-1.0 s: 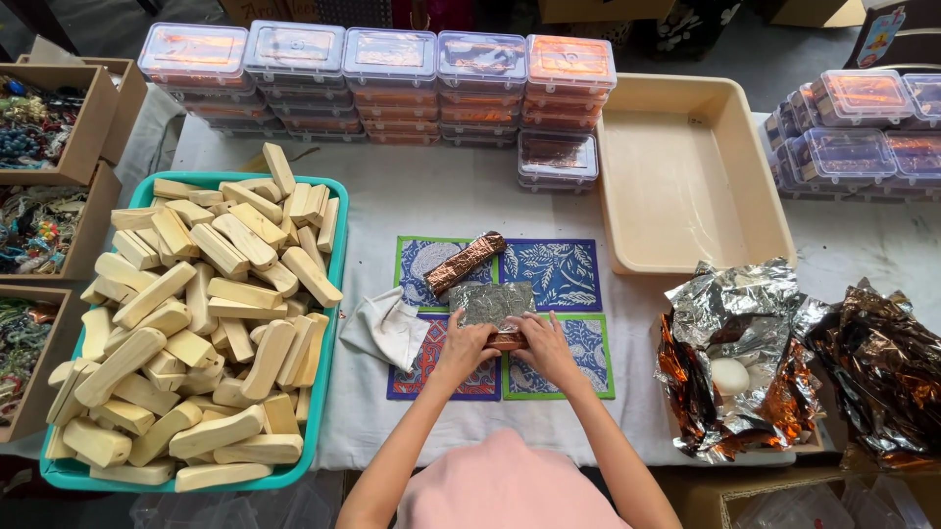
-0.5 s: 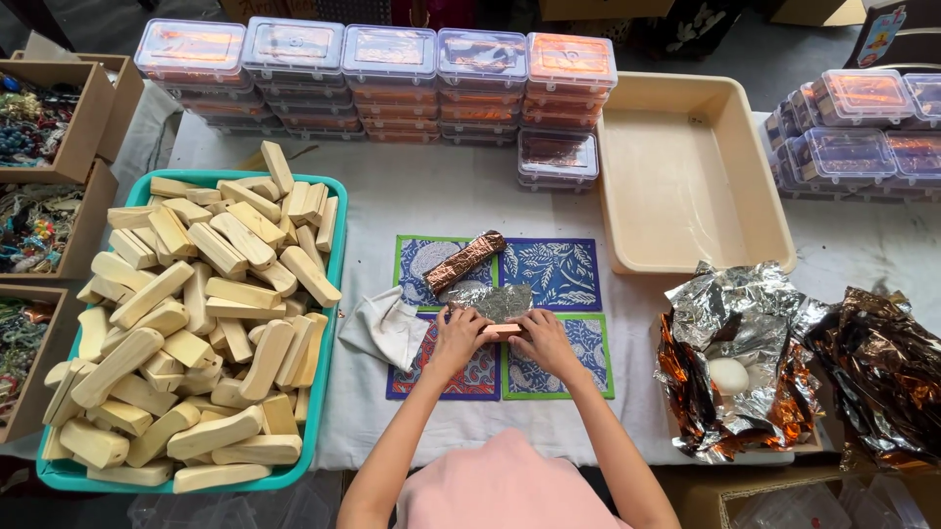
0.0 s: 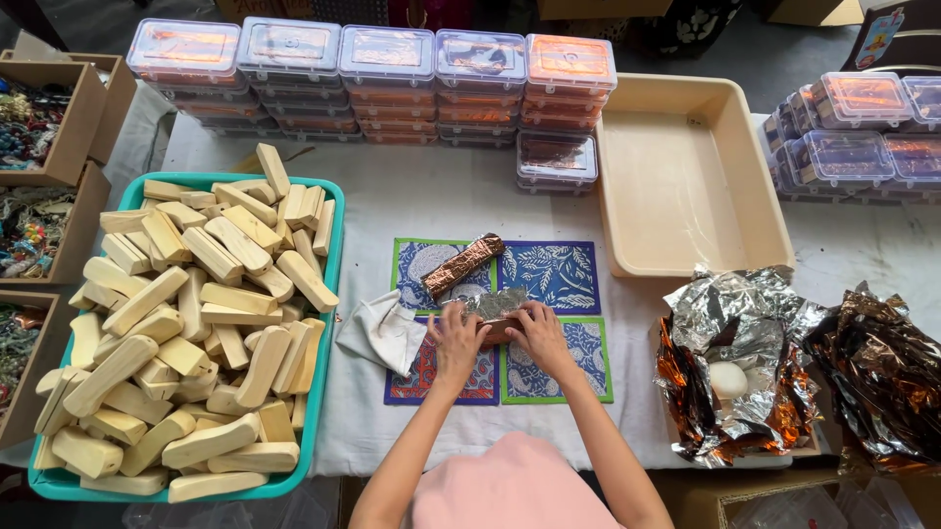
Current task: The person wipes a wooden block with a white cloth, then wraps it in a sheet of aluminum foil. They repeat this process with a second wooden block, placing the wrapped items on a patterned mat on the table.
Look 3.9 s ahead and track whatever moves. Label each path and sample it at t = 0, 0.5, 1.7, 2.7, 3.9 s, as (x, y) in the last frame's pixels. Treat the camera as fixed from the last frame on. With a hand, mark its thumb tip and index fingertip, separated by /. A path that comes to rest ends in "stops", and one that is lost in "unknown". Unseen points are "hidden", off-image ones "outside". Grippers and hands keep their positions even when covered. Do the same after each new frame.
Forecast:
wooden block in copper-colored foil: (496, 328) (482, 329) (496, 321) (498, 316) (519, 344)
left hand: (491, 330)/(477, 321) (452, 330)/(442, 321) (499, 330)/(496, 316) (498, 318)/(489, 302) (517, 351)/(517, 343)
right hand: (507, 332)/(510, 314) (506, 329)/(510, 313) (504, 333)/(507, 313) (503, 308)/(510, 292) (529, 344)/(529, 332)

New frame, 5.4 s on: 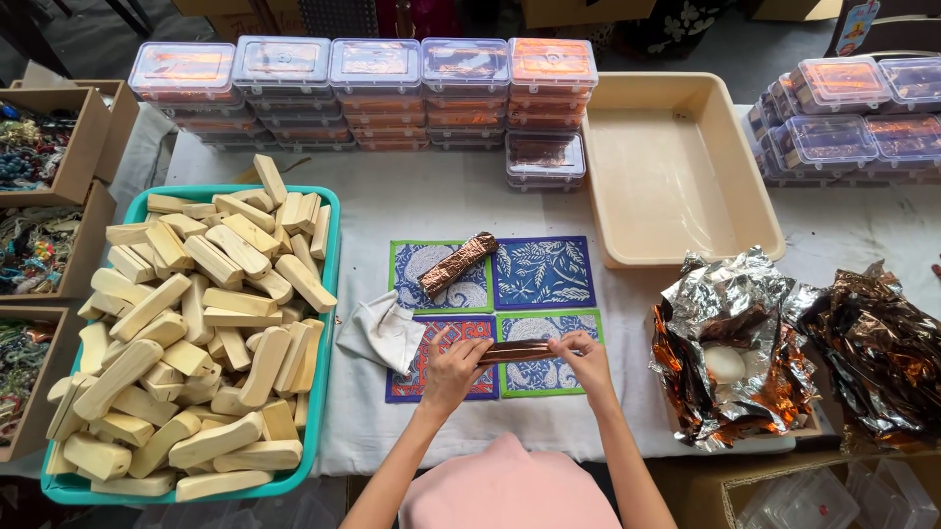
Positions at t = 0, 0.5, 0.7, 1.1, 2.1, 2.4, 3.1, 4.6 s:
wooden block in copper-colored foil: (515, 350) (515, 345) (520, 346) (521, 344) (489, 298) (474, 281) (463, 269) (468, 281)
left hand: (491, 367)/(491, 340) (508, 373)/(499, 351) (512, 376)/(508, 363) (510, 373)/(508, 367) (471, 318)/(467, 315) (457, 299)/(454, 301) (447, 289)/(437, 305) (513, 375)/(502, 342)
right hand: (552, 343)/(554, 351) (570, 332)/(575, 306) (544, 335)/(554, 309) (531, 342)/(547, 311) (513, 284)/(520, 278) (496, 269)/(499, 270) (476, 256)/(498, 239) (511, 343)/(523, 317)

